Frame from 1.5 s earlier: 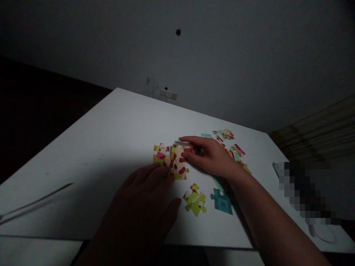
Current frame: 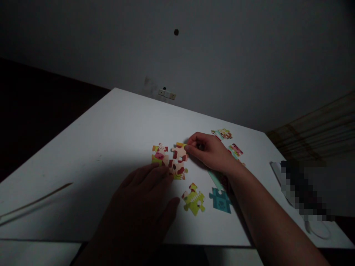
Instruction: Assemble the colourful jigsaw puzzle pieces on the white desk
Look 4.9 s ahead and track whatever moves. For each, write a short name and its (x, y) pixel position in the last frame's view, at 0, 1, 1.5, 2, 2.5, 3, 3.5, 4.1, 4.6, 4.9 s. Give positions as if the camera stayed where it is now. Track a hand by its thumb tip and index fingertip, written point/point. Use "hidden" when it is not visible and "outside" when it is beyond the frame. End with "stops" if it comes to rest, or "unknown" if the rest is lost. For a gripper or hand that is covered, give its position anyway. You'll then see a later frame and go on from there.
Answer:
cream puzzle piece with red spots and yellow edge: (179, 153) (187, 158) (187, 161) (186, 162) (188, 161) (186, 161) (186, 160) (188, 160) (183, 158) (190, 152)
cream puzzle piece with dark red spots: (178, 172) (178, 172) (172, 162) (172, 162) (172, 162) (172, 162) (172, 162) (172, 162) (172, 163) (176, 159)
pink and lime puzzle piece: (160, 154) (160, 154) (153, 152) stops
left hand: (170, 194)/(177, 178) (169, 192)/(176, 175) (167, 187)/(171, 171) (167, 188)/(171, 171) (168, 188)/(171, 171) (169, 190)/(171, 171) (169, 189)/(172, 169) (168, 187)/(172, 170) (167, 182)/(166, 168) (165, 181)/(165, 167)
right hand: (184, 147)/(187, 148) (188, 161)/(182, 155) (184, 157)/(191, 159) (186, 159)/(185, 154) (188, 170)/(181, 159) (185, 168)/(176, 157) (183, 166)/(176, 157) (186, 156)/(180, 155) (175, 172)/(172, 156) (183, 157)/(174, 150)

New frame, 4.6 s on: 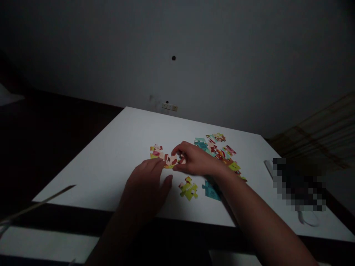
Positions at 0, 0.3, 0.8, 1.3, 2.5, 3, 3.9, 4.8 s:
cream puzzle piece with red spots and yellow edge: (181, 157) (186, 152) (188, 145) (192, 154) (174, 158) (176, 161) (185, 160) (185, 160)
cream puzzle piece with dark red spots: (171, 160) (174, 158) (181, 154) (181, 153) (174, 140) stops
pink and lime puzzle piece: (156, 152) (157, 153) (165, 158) (164, 157) (160, 154) stops
yellow-green patterned puzzle piece: hidden hidden hidden hidden hidden hidden (228, 164) (240, 167)
left hand: (167, 175)/(167, 165) (166, 175)/(166, 165) (169, 178)/(171, 176) (167, 176)/(171, 168) (168, 176)/(171, 164) (169, 176)/(171, 164) (170, 174)/(169, 164) (172, 178)/(170, 168)
right hand: (174, 169)/(172, 156) (180, 156)/(173, 151) (181, 150)/(178, 141) (188, 145)/(189, 153) (176, 157)/(172, 153) (174, 168)/(170, 154) (244, 159)/(234, 153) (241, 168)/(244, 165)

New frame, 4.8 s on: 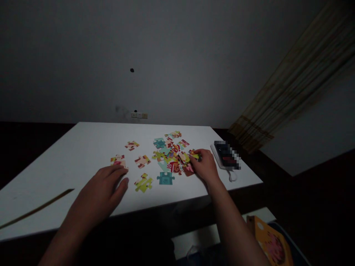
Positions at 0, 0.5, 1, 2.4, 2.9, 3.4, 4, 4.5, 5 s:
yellow-green patterned puzzle piece: (191, 156) (186, 157) (184, 157) (182, 156) hidden hidden hidden hidden hidden
right hand: (192, 156)/(194, 153) (194, 154)/(194, 153) (182, 161)/(184, 155) (185, 157)/(188, 155) (188, 156)/(189, 154) (189, 156)/(193, 151) (195, 152)/(196, 151) (199, 152)/(199, 149) (195, 153)/(193, 155)

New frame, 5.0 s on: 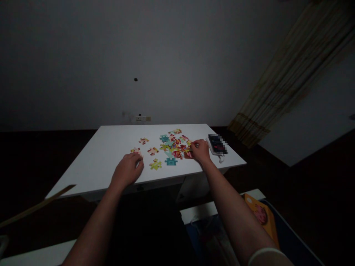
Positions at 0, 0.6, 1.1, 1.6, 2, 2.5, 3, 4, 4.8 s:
red and yellow puzzle piece: hidden hidden (184, 148) (185, 149) (197, 142) (192, 143) stops
left hand: (142, 161)/(143, 162) (142, 162)/(143, 162) (142, 161)/(143, 161) (142, 161)/(143, 162) (142, 161)/(143, 162) (142, 162)/(143, 162) (142, 162)/(144, 163) (141, 162)/(143, 163) (142, 160)/(137, 151)
right hand: (193, 144)/(192, 146) (187, 145)/(188, 152) (193, 145)/(191, 145) (183, 149)/(185, 146) (197, 141)/(197, 140) (193, 141)/(194, 139) (192, 144)/(192, 139) stops

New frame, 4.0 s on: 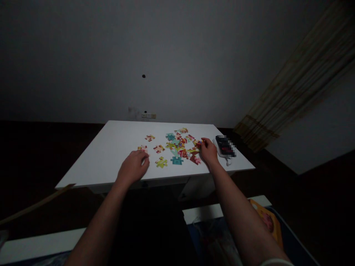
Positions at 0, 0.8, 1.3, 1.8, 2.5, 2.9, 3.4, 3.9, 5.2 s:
light teal puzzle piece: (170, 137) (170, 137) (170, 137) (170, 137) (170, 137) (170, 137) (176, 138) (178, 141) (180, 141)
left hand: (147, 159)/(149, 159) (148, 157)/(143, 148) (149, 157)/(147, 157) (145, 151)/(147, 151) (168, 161)/(158, 149) (166, 144)/(158, 136) (179, 141)/(174, 131) (178, 133)/(181, 131) (183, 145)/(185, 140)

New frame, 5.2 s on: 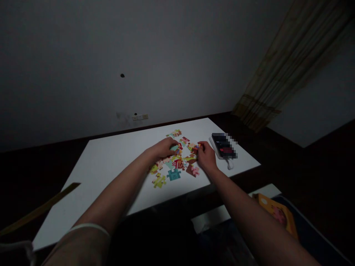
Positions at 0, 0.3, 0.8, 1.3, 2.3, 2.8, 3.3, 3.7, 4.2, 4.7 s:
left hand: (177, 153)/(179, 146) (173, 145)/(175, 145) (156, 149)/(158, 151) (166, 166)/(173, 158) (163, 176)/(169, 169) (161, 171)/(163, 169) (162, 177)/(156, 178) (172, 188)/(185, 173) (170, 189)/(179, 180) unknown

